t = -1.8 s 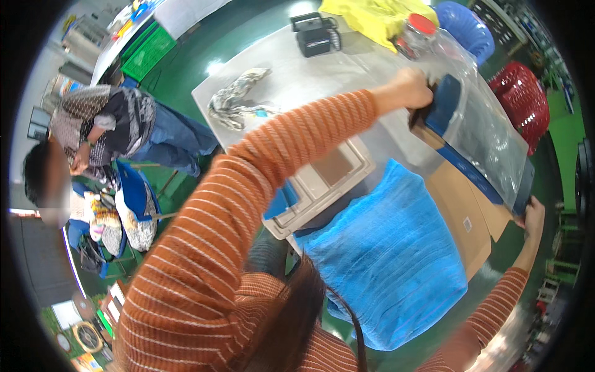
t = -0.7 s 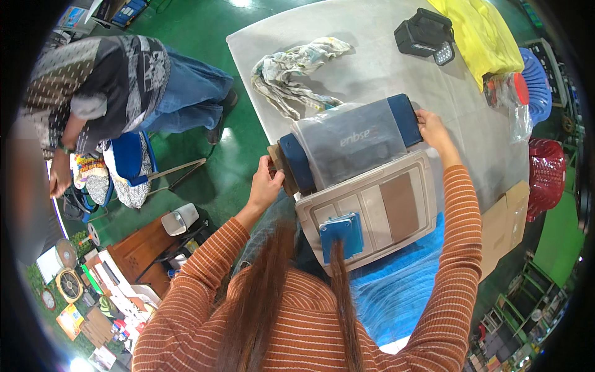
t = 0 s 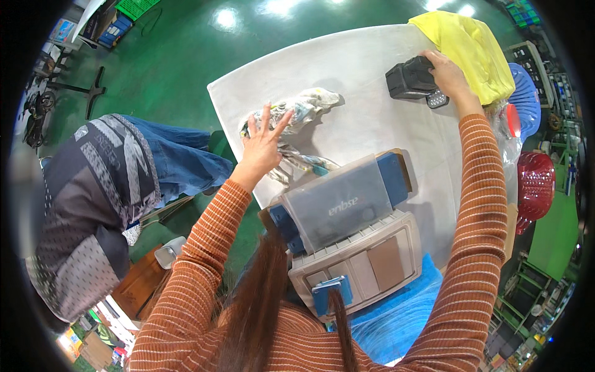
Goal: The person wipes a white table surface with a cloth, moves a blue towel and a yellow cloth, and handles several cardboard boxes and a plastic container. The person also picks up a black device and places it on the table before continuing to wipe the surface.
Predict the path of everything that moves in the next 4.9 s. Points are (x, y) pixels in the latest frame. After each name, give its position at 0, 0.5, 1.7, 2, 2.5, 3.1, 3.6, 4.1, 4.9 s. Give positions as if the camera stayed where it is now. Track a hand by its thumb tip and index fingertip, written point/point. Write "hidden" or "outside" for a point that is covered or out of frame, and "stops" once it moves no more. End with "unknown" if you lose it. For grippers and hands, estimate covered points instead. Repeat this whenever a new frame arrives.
white patterned rag: (293, 116) (290, 126) (228, 91) (195, 83) (180, 123) (168, 160) (373, 369) outside (464, 347)
black work light device: (415, 79) (368, 93) (364, 154) (350, 153) (319, 152) (322, 157) hidden hidden hidden
left hand: (274, 154)/(293, 113) (261, 144)/(280, 129) (230, 100)/(219, 88) (185, 90)/(178, 74) (177, 132)/(170, 110) (152, 175)/(148, 145) outside/(365, 361) outside (459, 342)/(465, 343)
right hand: (435, 69)/(422, 52) (390, 84)/(368, 70) (385, 168)/(371, 160) (366, 161)/(348, 155) (326, 159)/(314, 152) (348, 173)/(327, 146) outside/(378, 371) outside (404, 345)/(401, 345)

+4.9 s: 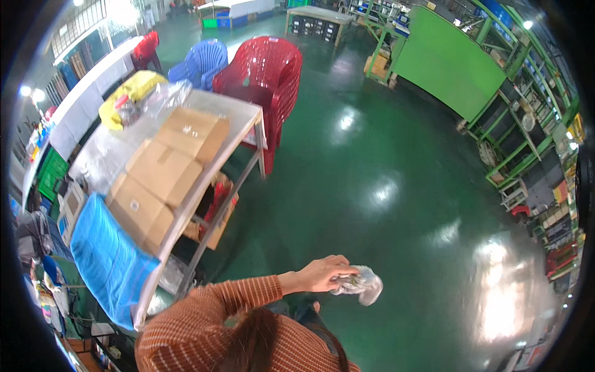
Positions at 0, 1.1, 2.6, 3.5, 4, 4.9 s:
white patterned rag: (359, 284) (347, 63) (177, 38) (87, 81) (93, 107) (131, 125)
left hand: (334, 284)/(354, 275) (343, 73)/(346, 67) (177, 33)/(168, 31) (110, 89)/(107, 91) (108, 95)/(107, 96) (120, 106)/(124, 98)
right hand: (345, 353)/(344, 354) (378, 93)/(378, 96) (175, 33)/(175, 33) (81, 69)/(81, 72) (83, 119)/(83, 120) (135, 139)/(140, 133)

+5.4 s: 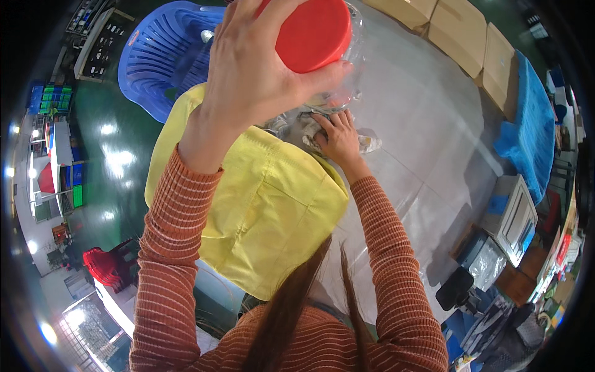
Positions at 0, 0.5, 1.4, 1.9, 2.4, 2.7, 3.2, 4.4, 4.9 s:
white patterned rag: (321, 135) (354, 248) (316, 268) (316, 268) (316, 268) (316, 268) (373, 266) (243, 100) (249, 24)
clear jar with red lid: (316, 46) (406, 109) (400, 128) stops
clear plastic bags of parts: (269, 60) (269, 60) (270, 64) (275, 57) (272, 51) (239, 37) (85, 84) (109, 161) (110, 157)
left hand: (339, 66)/outside (414, 130)/(428, 86) (247, 52)/(237, 52) (249, 41)/(253, 41) (247, 34)/(253, 29) (194, 11)/(207, 3) unknown
right hand: (320, 136)/(316, 117) (339, 278)/(342, 261) (316, 83)/(318, 92) (320, 51)/(323, 52) (309, 65)/(325, 58) (375, 232)/(391, 214) (381, 254)/(397, 240) (289, 140)/(273, 128) (255, 49)/(252, 35)

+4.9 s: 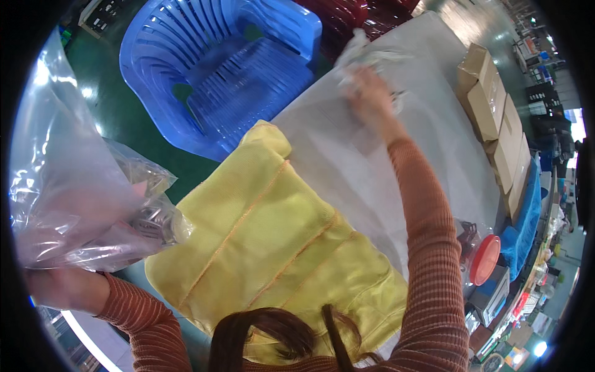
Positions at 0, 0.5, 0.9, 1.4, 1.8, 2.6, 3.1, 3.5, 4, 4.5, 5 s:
white patterned rag: (367, 63) (423, 119) (386, 203) (346, 172) (386, 195) (408, 234) (424, 287) (429, 303) stops
clear plastic bags of parts: (86, 187) (90, 178) (94, 180) (86, 194) (91, 172) (469, 111) (420, 110) (405, 116) (414, 128) stops
box covered with yellow cloth: (274, 256) (274, 256) (274, 256) (274, 256) (274, 256) (274, 256) (274, 256) (274, 256) (286, 243) (288, 229) (317, 286)
right hand: (343, 91)/(345, 71) (396, 151)/(403, 128) (363, 251)/(353, 233) (360, 236)/(348, 219) (393, 213)/(393, 191) (387, 260)/(387, 244) (407, 306)/(413, 294) (392, 323)/(407, 312) (372, 328)/(373, 319) (374, 323)/(374, 317) (391, 370)/(389, 363)

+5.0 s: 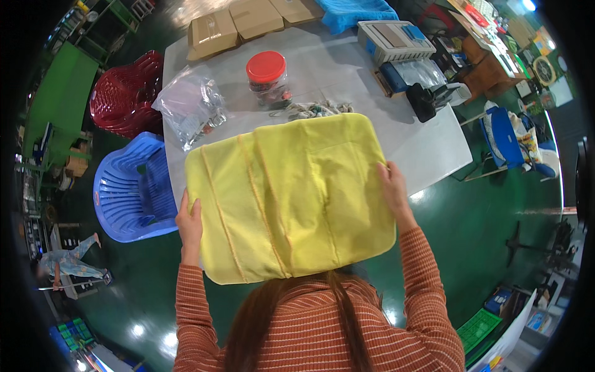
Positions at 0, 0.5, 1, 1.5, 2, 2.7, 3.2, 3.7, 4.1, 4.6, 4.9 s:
white patterned rag: (318, 110) (318, 110) (318, 110) (319, 116) (278, 149) (264, 165) (286, 154) (197, 223) (298, 199) (183, 199) (216, 248)
box covered with yellow cloth: (290, 198) (390, 178) (402, 174) (407, 186) (414, 181) (436, 171) (435, 172) (434, 159) hidden hidden hidden
left hand: (196, 201)/(187, 187) (335, 163)/(320, 148) (367, 156)/(350, 143) (335, 117)/(333, 111) (315, 141)/(305, 129) (301, 168)/(297, 152) (317, 179)/(318, 163) (198, 205)/(188, 200) (339, 201)/(337, 185) (188, 188)/(177, 186) (232, 231)/(216, 229)
right hand: (379, 165)/(381, 165) (471, 161)/(467, 166) (476, 158)/(471, 161) (476, 159)/(472, 162) (480, 162)/(477, 162) (484, 159)/(486, 158) (483, 162)/(488, 160) (483, 158)/(488, 155) unknown

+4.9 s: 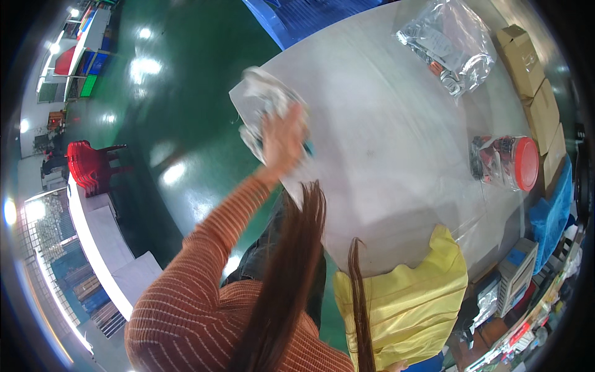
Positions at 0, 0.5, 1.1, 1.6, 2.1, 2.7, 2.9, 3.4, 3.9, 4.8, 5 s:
white patterned rag: (272, 113) (294, 112) (387, 227) (333, 34) (410, 213) (257, 83) (212, 88) (325, 301) (346, 292) (210, 94) (214, 77)
box covered with yellow cloth: hidden hidden hidden hidden (407, 305) (405, 303) (407, 290) (399, 286) (403, 310) (356, 149) (343, 119)
left hand: (304, 129)/(300, 105) (302, 131)/(309, 111) (372, 258)/(390, 256) (349, 45)/(353, 32) (399, 255)/(417, 251) (269, 93)/(276, 78) (221, 86)/(219, 78) (344, 291)/(344, 281) (364, 297)/(363, 281) (245, 104)/(257, 98) (248, 78)/(257, 77)

